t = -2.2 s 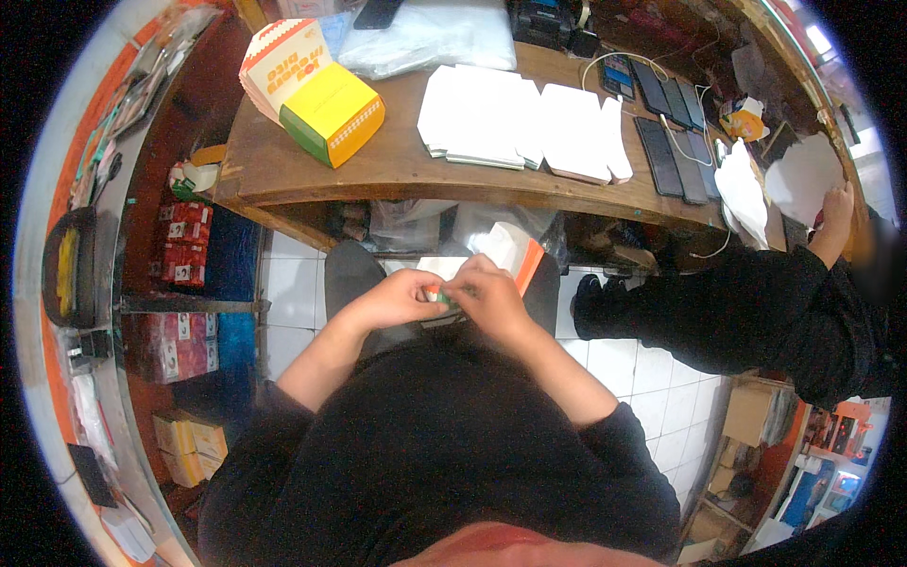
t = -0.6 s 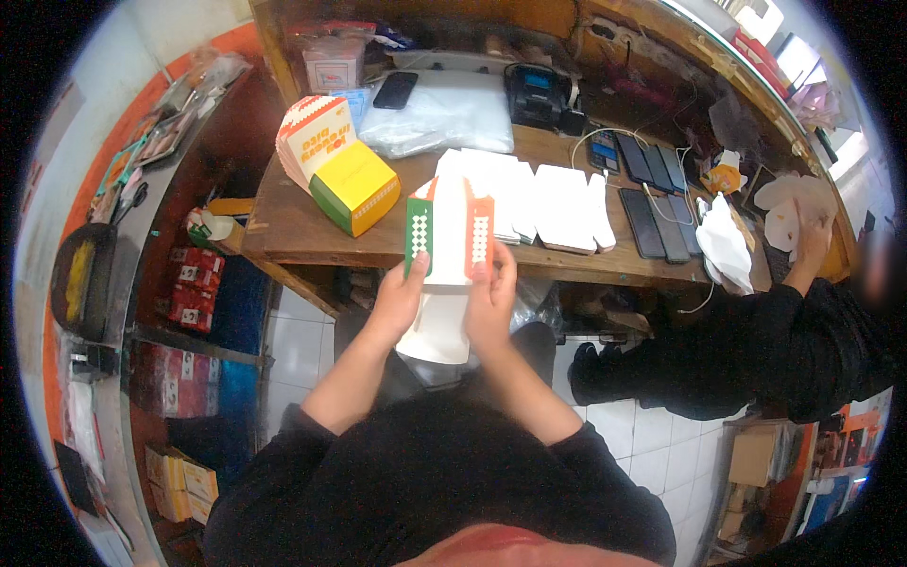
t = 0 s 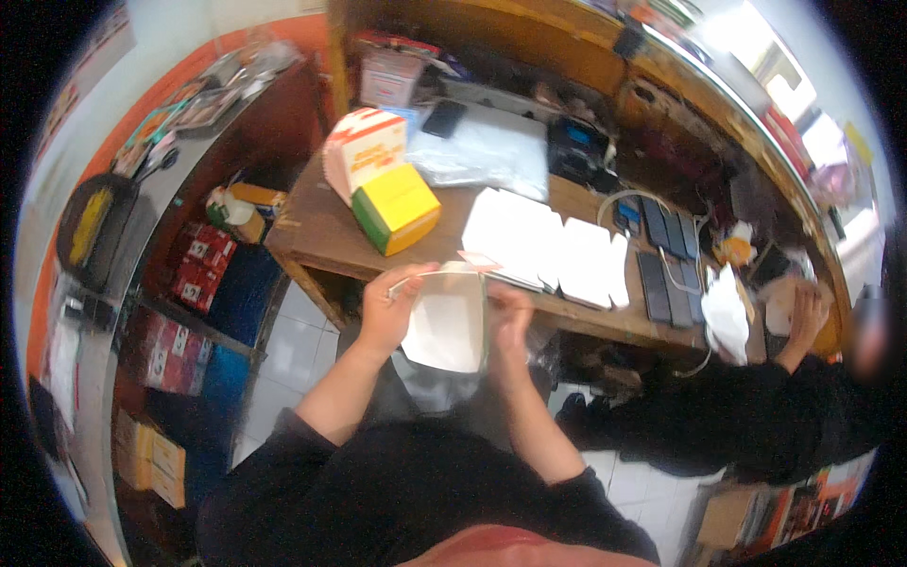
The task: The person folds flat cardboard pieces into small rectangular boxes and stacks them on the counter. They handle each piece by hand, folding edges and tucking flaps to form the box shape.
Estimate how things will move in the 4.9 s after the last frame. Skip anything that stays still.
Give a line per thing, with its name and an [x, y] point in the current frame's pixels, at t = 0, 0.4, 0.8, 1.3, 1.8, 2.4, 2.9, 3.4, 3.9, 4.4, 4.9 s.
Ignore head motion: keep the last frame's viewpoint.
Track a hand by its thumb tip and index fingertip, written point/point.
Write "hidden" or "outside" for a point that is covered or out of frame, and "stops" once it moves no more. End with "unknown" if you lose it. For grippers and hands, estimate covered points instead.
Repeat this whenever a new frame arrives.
yellow, green and orange cardboard box: [445, 312] [440, 175] [377, 185] [391, 192] stops
yellow, green and orange cardboard box: [546, 247] [546, 247] [546, 247] [543, 239] [577, 199] [475, 342] [489, 359] [463, 360] [448, 346] [467, 340] [474, 346]
left hand: [429, 284]/[437, 275] [363, 257]/[344, 221] [330, 281]/[319, 260] [349, 286]/[341, 263] [396, 296]/[386, 262] [455, 339]/[452, 330] [458, 375]/[465, 358] [439, 361]/[442, 358] [443, 346]/[444, 338] [463, 362]/[467, 349] [469, 368]/[475, 351]
right hand: [496, 326]/[517, 288] [434, 230]/[469, 195] [378, 221]/[392, 185] [499, 271]/[505, 238] [577, 237]/[569, 213] [481, 360]/[483, 352] [469, 367]/[469, 359] [479, 348]/[489, 321] [459, 357]/[463, 354] [465, 358]/[464, 364] [471, 363]/[474, 368]

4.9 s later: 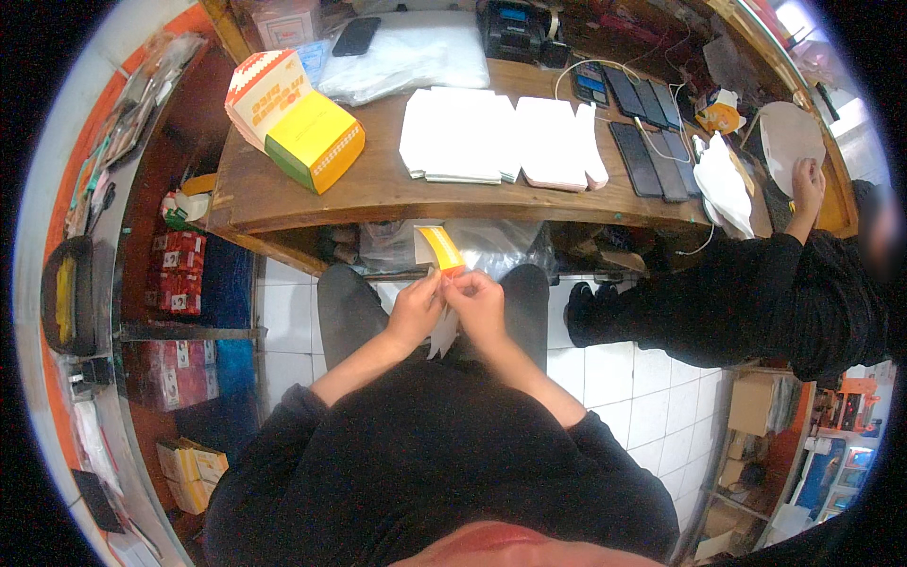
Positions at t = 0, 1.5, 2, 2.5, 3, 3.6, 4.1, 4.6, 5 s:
yellow, green and orange cardboard box: [441, 262] [444, 294] [438, 307] [426, 311] [421, 292] [410, 272] [454, 298] [426, 271] [418, 273]
left hand: [445, 287]/[447, 267] [431, 317]/[426, 310] [434, 324]/[435, 316] [435, 293]/[439, 287] [438, 288]/[432, 287] [455, 312]/[453, 297] [414, 267]/[425, 268] [425, 263]/[427, 252] [400, 262]/[415, 261]
right hand: [445, 281]/[451, 286] [454, 324]/[448, 321] [450, 316]/[444, 307] [465, 294]/[457, 285] [452, 295]/[455, 297] [427, 298]/[430, 270] [452, 271]/[456, 268] [435, 278]/[438, 281] [441, 276]/[441, 259]

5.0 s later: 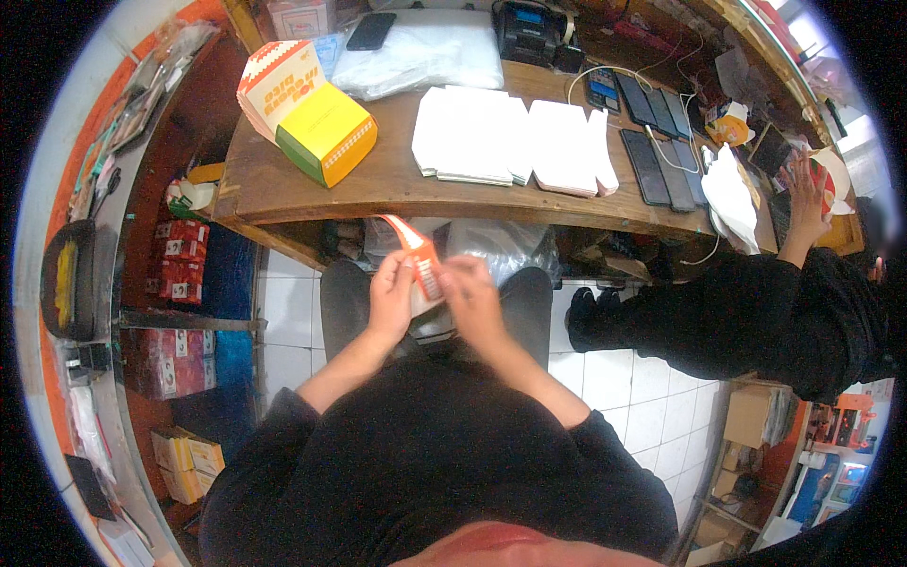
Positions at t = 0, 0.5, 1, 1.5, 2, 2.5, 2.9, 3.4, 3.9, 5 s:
yellow, green and orange cardboard box: [424, 272] [451, 304] [466, 271] [470, 273] [476, 280] [474, 281] [472, 280] [473, 282] [470, 282] [438, 226]
left hand: [407, 260]/[421, 260] [427, 287]/[429, 293] [445, 285]/[448, 282] [441, 317]/[456, 308] [441, 316]/[455, 310] [442, 318]/[457, 308] [444, 317]/[458, 310] [439, 322]/[457, 315] [440, 328]/[440, 328] [407, 155]/[409, 164]
right hand: [448, 276]/[448, 258] [475, 282]/[474, 261] [472, 294]/[472, 287] [462, 317]/[459, 310] [456, 317]/[451, 310] [458, 316]/[455, 309] [461, 314]/[458, 308] [459, 320]/[455, 310] [455, 316]/[452, 309] [457, 182]/[453, 191]

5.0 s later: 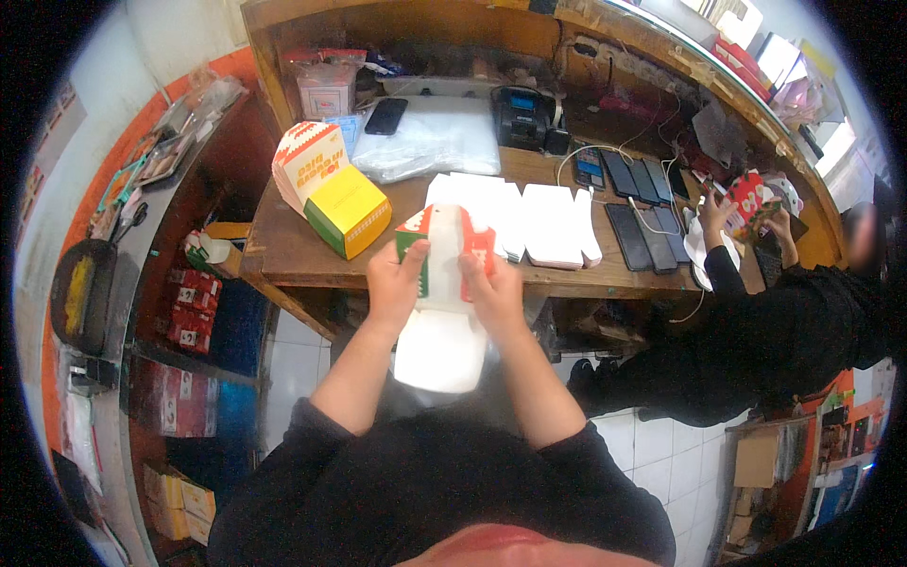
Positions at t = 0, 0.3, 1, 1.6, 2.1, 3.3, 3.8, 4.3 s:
yellow, green and orange cardboard box: [444, 295] [446, 266] [406, 280] [333, 193] [340, 197] stops
yellow, green and orange cardboard box: [517, 218] [517, 218] [517, 218] [517, 218] [508, 212] [521, 204] [492, 318] [460, 341]
left hand: [419, 233]/[420, 241] [425, 256]/[428, 254] [358, 262]/[368, 235] [279, 297]/[275, 282] [310, 296]/[306, 279] [368, 307]/[360, 275] [419, 333]/[415, 330] [421, 373]/[434, 349]
right hand: [460, 258]/[457, 266] [473, 256]/[480, 230] [425, 328]/[425, 266] [337, 231]/[345, 188] [479, 250]/[484, 222] [522, 221]/[513, 199] [446, 343]/[446, 326] [443, 370]/[432, 368]

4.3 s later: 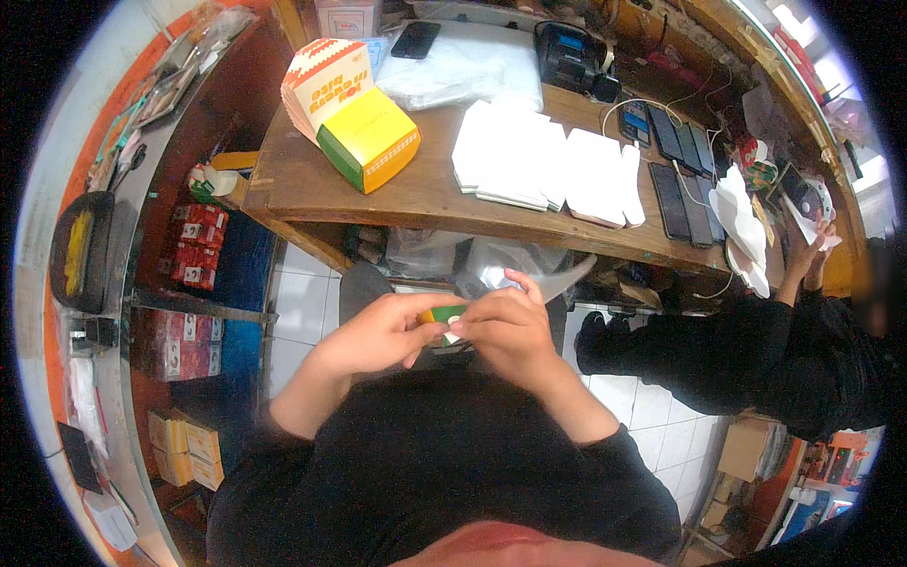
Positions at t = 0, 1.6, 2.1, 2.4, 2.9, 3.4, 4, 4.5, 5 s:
yellow, green and orange cardboard box: [493, 301] [462, 299] [439, 275] [447, 273] [470, 274] [472, 296] [459, 317] [455, 327] [468, 283]
left hand: [445, 332]/[461, 304] [435, 317]/[433, 304] [435, 278]/[436, 280] [440, 277]/[435, 278] [474, 298]/[479, 279] [452, 309]/[454, 299] [447, 318]/[444, 312] [458, 330]/[457, 320] [449, 327]/[456, 326]
right hand: [470, 330]/[460, 328] [473, 282]/[476, 257] [459, 284]/[462, 282] [451, 300]/[456, 298] [475, 307]/[476, 288] [503, 322]/[507, 318] [476, 326]/[481, 317] [465, 332]/[461, 325] [503, 297]/[497, 288]

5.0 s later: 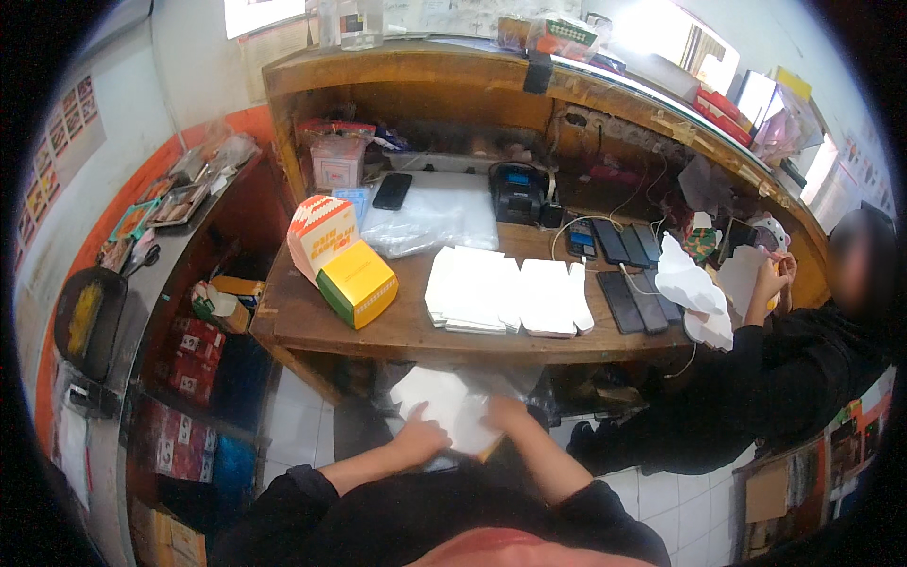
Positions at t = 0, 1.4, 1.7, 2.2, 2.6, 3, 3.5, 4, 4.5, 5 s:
yellow, green and orange cardboard box: [451, 408] [411, 394] [402, 405] [405, 402] [406, 403] [410, 406] [413, 413] [407, 409] [438, 427] [429, 413]
left hand: [435, 446]/[442, 445] [447, 411]/[446, 407] [441, 415]/[437, 405] [442, 417]/[439, 406] [439, 415]/[439, 410] [438, 414]/[434, 411] [449, 425]/[446, 421] [448, 420]/[445, 413] [444, 412]/[450, 411] [435, 401]/[440, 399]
right hand: [483, 417]/[477, 409] [451, 413]/[454, 403] [434, 424]/[445, 396] [444, 417]/[448, 406] [450, 414]/[455, 414] [448, 416]/[455, 416] [448, 417]/[454, 421] [445, 426]/[444, 412] [457, 404]/[455, 395] [453, 399]/[459, 405]

